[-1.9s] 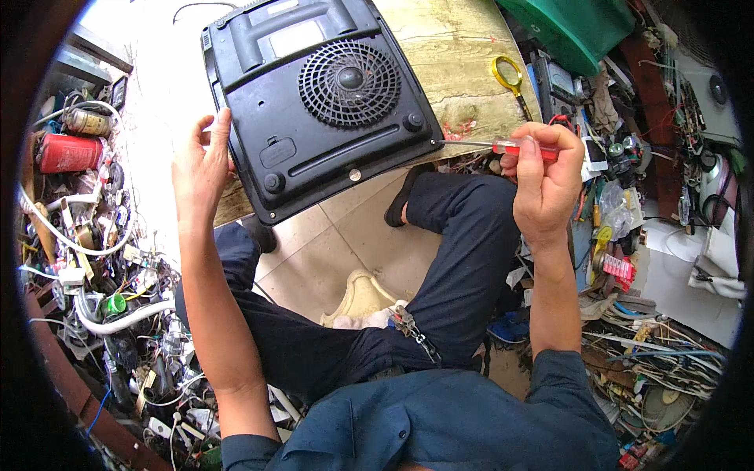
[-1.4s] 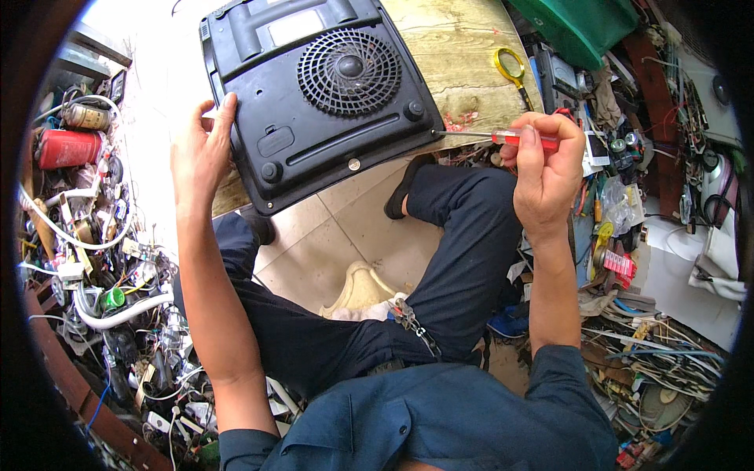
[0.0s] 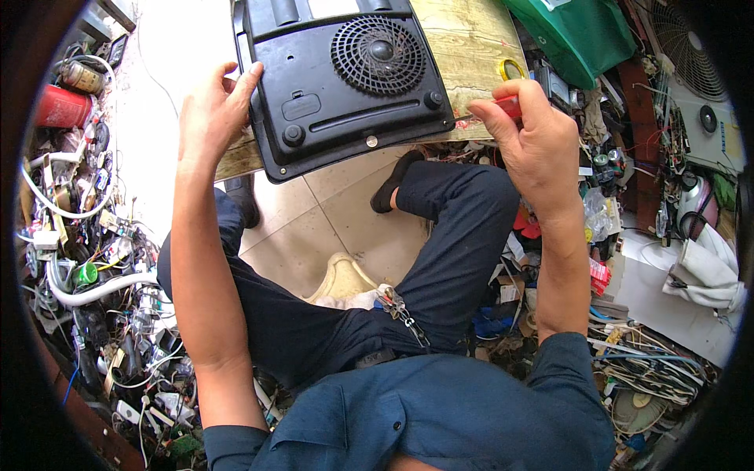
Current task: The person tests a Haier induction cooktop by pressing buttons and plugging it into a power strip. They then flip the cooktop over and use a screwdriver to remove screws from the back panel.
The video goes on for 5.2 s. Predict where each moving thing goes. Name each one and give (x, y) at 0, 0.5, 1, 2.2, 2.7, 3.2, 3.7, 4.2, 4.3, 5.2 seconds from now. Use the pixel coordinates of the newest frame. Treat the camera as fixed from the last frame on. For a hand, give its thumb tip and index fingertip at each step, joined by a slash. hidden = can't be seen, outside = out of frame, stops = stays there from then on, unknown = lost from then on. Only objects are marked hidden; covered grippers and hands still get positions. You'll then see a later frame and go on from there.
red-handled screwdriver: (495, 108) (496, 110) (492, 106) (476, 122) (475, 115) (478, 128) (477, 120) (465, 122) (464, 122) (473, 122)
left hand: (259, 67)/(235, 66) (258, 68)/(233, 65) (260, 69)/(234, 65) (277, 66)/(248, 78) (279, 66)/(249, 75) (274, 72)/(246, 82) (275, 68)/(247, 78) (272, 74)/(245, 77) (271, 72)/(245, 80) (273, 66)/(245, 78)
right hand: (474, 107)/(502, 99) (494, 97)/(508, 101) (499, 91)/(508, 90) (494, 123)/(492, 120) (489, 108)/(483, 98) (502, 135)/(498, 129) (493, 123)/(481, 118) (498, 140)/(491, 126) (498, 139)/(489, 120) (485, 126)/(493, 125)

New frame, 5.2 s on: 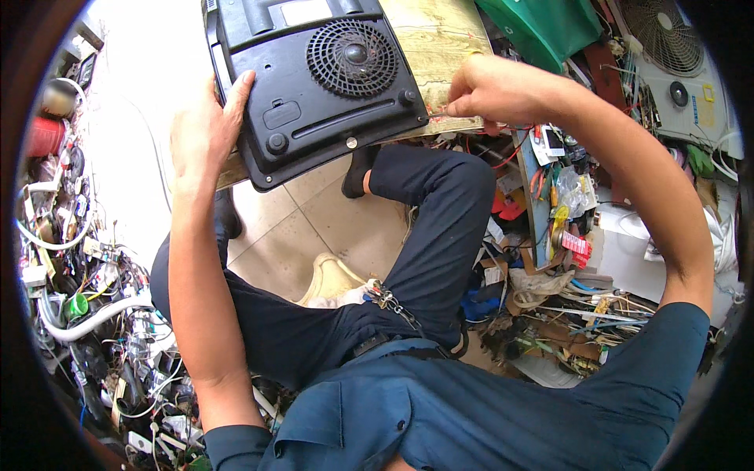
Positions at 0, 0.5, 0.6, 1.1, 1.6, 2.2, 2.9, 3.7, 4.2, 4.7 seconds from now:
red-handled screwdriver: (445, 115) (440, 115) (442, 118) (462, 118) (472, 116) (488, 123) (483, 120) (467, 110) (469, 111) (458, 111)
right hand: (457, 118)/(465, 116) (451, 117)/(451, 106) (457, 128)/(460, 124) (477, 118)/(470, 108) (478, 114)/(494, 97) (482, 118)/(497, 114) (481, 116)/(497, 108) (467, 109)/(481, 109) (481, 109)/(486, 107) (469, 117)/(471, 108)

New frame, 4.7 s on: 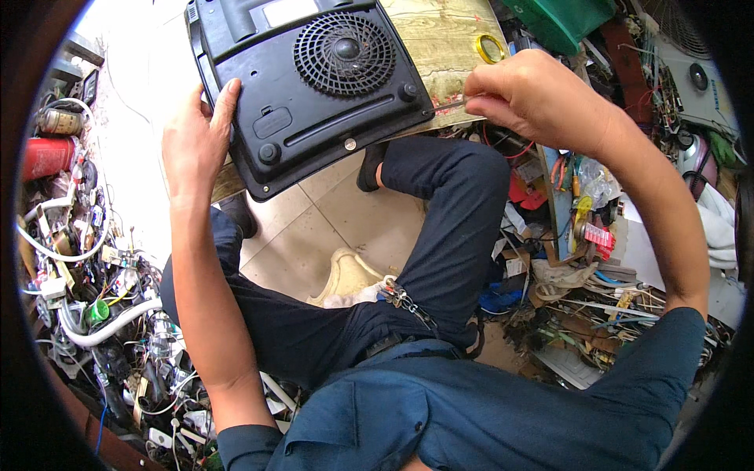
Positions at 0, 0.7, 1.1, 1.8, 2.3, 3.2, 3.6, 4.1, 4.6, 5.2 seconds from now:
red-handled screwdriver: (464, 101) (454, 98) (450, 106) (439, 103) (443, 107) (478, 99) (467, 95) stops
right hand: (477, 107)/(479, 97) (485, 96)/(470, 93) (463, 114)/(462, 97) (476, 110)/(480, 99) (480, 112)/(473, 102) (474, 87)/(498, 73) (463, 86)/(483, 68) (469, 79)/(484, 63) (466, 76)/(481, 63) (464, 88)/(476, 71)

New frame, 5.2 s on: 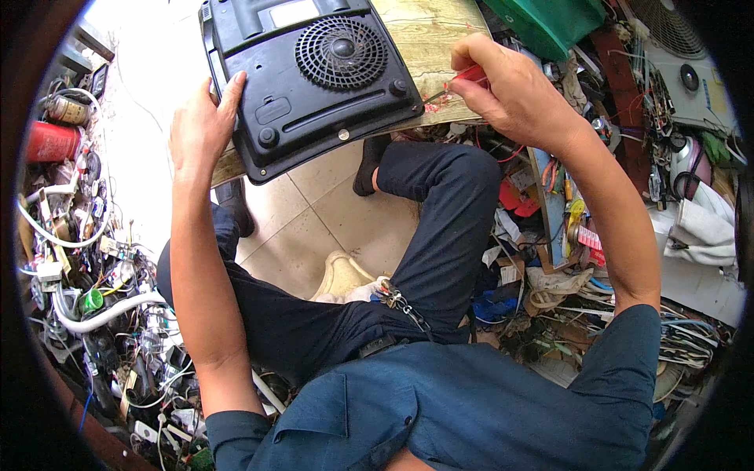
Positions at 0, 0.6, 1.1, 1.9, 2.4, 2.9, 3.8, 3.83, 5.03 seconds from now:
red-handled screwdriver: (454, 86) (447, 92) (459, 79) (520, 178) (515, 187) (351, 168) (303, 162) (303, 162) (260, 167)
left hand: (242, 77)/(215, 96) (303, 82)/(299, 56) (403, 116)/(417, 97) (436, 86)/(431, 81) (418, 49)/(420, 29) (243, 182)/(267, 190) (261, 164)/(291, 164) (261, 164)/(291, 164) (265, 157)/(292, 160)
right hand: (448, 80)/(460, 65) (452, 77)/(466, 58) (453, 85)/(466, 68) (540, 190)/(540, 188) (523, 206)/(526, 191) (368, 178)/(375, 155) (315, 160)/(321, 147) (315, 160)/(321, 147) (281, 158)/(282, 146)

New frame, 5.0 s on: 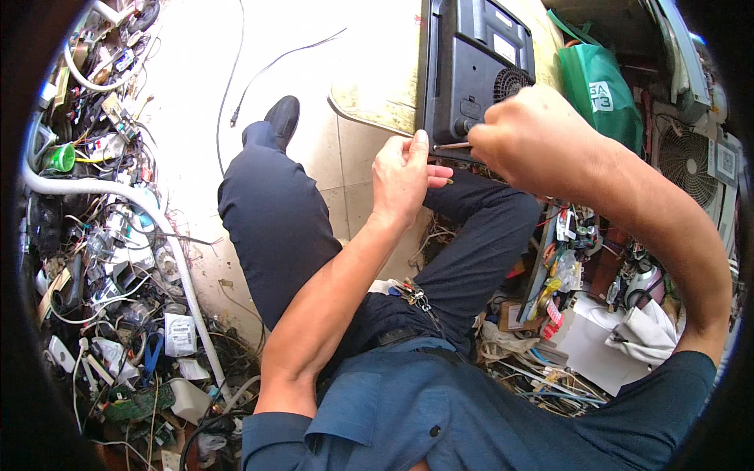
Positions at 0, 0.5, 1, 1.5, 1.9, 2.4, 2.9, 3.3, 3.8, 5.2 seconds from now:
red-handled screwdriver: (464, 145) (473, 149) (459, 146) (449, 147) (454, 147) (447, 149) hidden hidden hidden (446, 153)
left hand: (421, 130)/(427, 146) (421, 128)/(426, 146) (420, 127)/(426, 143) (410, 132)/(420, 151) (407, 132)/(410, 146) (420, 146)/(416, 134) (445, 148)/(447, 146) (445, 148)/(449, 145) (438, 149)/(433, 147) (413, 133)/(417, 151)
right hand: (497, 154)/(500, 147) (488, 158)/(489, 158) (498, 161)/(508, 152) (489, 172)/(491, 159) (490, 167)/(496, 153) (483, 164)/(491, 157) (489, 117)/(496, 111) (519, 103)/(493, 114) (461, 148)/(469, 138) (469, 190)/(478, 175)

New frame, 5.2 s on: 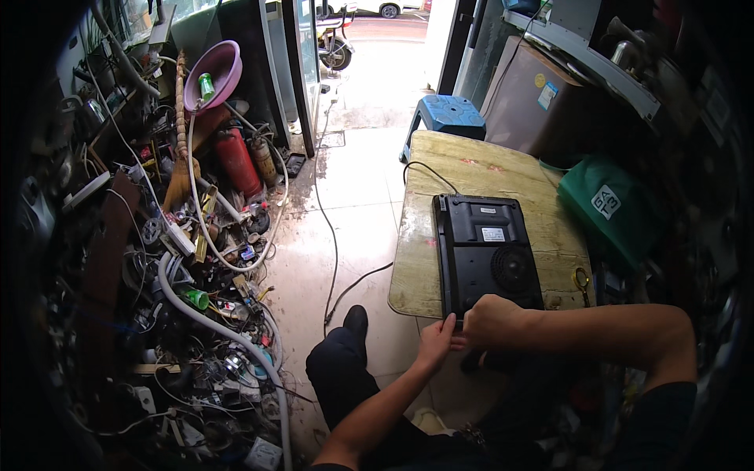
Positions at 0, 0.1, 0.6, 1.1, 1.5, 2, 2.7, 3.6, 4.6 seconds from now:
red-handled screwdriver: (461, 321) (461, 321) (464, 319) (467, 317) (470, 316) (479, 313) hidden (472, 323) (462, 316)
left hand: (452, 315)/(462, 327) (452, 314)/(462, 326) (452, 316)/(459, 328) (446, 312)/(458, 326) (436, 309)/(461, 322) (438, 309)/(463, 321) (437, 308)/(461, 322) (443, 308)/(464, 324) (460, 311)/(467, 323)
right hand: (480, 340)/(486, 329) (479, 335)/(485, 325) (471, 339)/(477, 331) (468, 316)/(490, 313) (493, 329)/(490, 316) (498, 318)/(494, 312) (486, 331)/(490, 327) (490, 344)/(494, 336) (482, 316)/(487, 318)

